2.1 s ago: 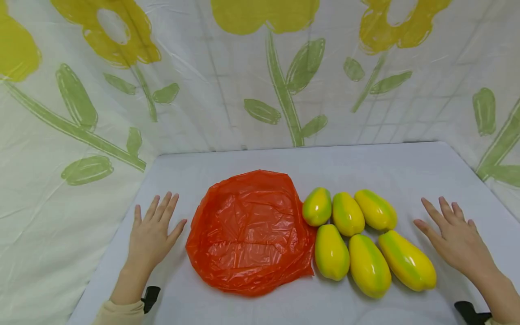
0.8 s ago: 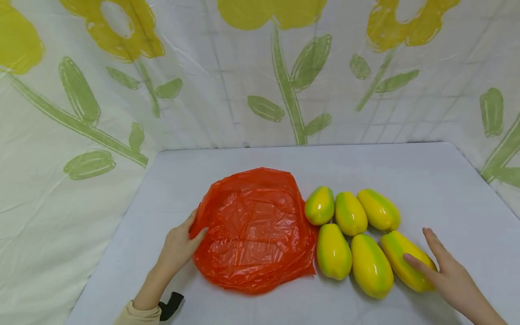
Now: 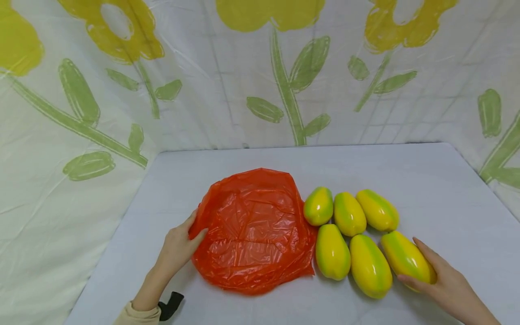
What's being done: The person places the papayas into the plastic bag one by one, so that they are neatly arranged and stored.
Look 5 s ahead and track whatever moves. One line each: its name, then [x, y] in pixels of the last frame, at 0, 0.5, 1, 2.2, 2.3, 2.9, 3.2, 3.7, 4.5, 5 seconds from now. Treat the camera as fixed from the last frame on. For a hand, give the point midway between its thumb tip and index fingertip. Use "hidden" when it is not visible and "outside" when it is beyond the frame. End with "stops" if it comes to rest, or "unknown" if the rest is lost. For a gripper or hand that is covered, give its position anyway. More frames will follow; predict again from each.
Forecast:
yellow-green papaya: [407, 260] [409, 265] [418, 258] [342, 233] [335, 232] [283, 220] [261, 218] [236, 214] [235, 211] [234, 209]
right hand: [405, 252] [407, 258] [416, 249] [338, 228] [331, 226] [278, 213] [256, 209] [231, 208] [233, 203] [229, 200]

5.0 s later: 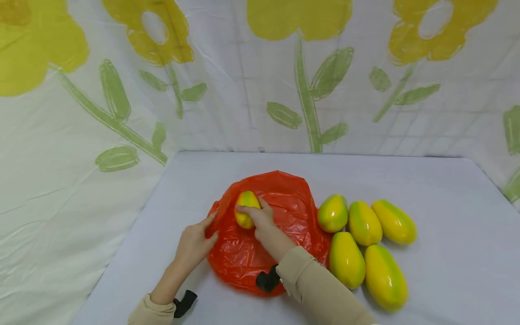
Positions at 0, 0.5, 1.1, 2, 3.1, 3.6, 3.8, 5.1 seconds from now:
right hand: [244, 201] [244, 198] [243, 197] [245, 198] [319, 260] [388, 247] [390, 250] unknown

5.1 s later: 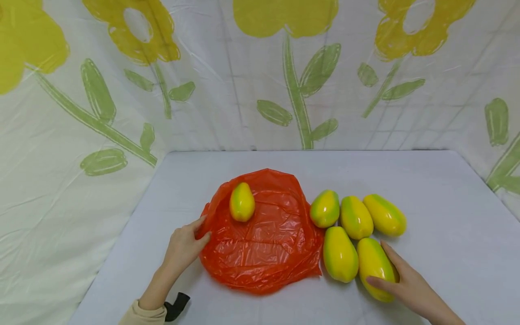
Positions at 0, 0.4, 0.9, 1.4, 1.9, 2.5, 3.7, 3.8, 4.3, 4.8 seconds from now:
yellow-green papaya: hidden [377, 269] [379, 271] [382, 273] [381, 269] [373, 260] [320, 235] [317, 233] [293, 216] [275, 193]

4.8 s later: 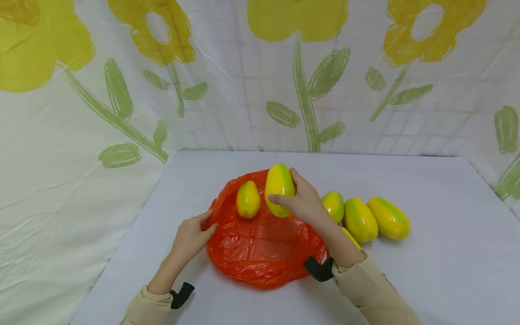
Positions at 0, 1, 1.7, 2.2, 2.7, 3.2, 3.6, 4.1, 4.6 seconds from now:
yellow-green papaya: [280, 190] [276, 197] [271, 197] stops
right hand: [278, 181] [274, 189] [269, 191] [266, 190] [265, 190] [266, 189] [271, 188] [269, 185] [266, 206]

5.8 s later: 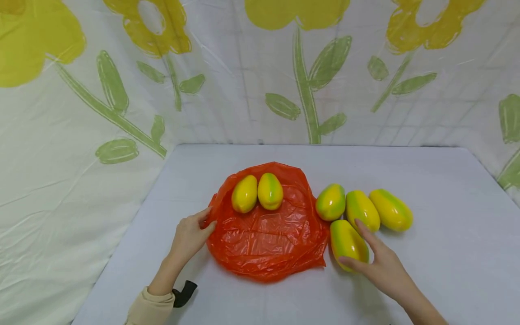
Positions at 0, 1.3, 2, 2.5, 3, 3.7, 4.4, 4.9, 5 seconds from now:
yellow-green papaya: [349, 246] [350, 245] [349, 245] [349, 233] [342, 222] [326, 208] [307, 202] [291, 206] [289, 204]
right hand: [344, 237] [344, 246] [345, 246] [347, 233] [339, 222] [325, 207] [305, 201] [289, 200] [287, 199]

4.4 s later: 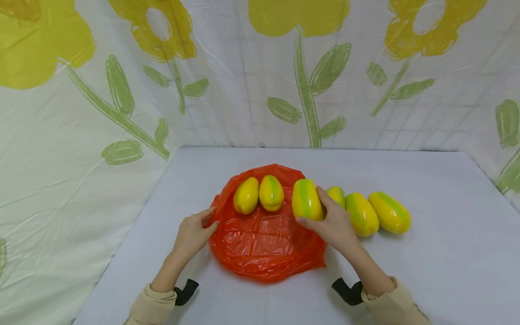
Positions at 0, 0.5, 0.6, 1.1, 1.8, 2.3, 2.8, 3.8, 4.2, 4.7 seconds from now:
yellow-green papaya: [307, 202] [291, 206] [290, 204] [289, 198] [292, 196] stops
right hand: [305, 202] [289, 201] [287, 200] [287, 194] [291, 191] [289, 194] [285, 194] [289, 187] [306, 185] [371, 178]

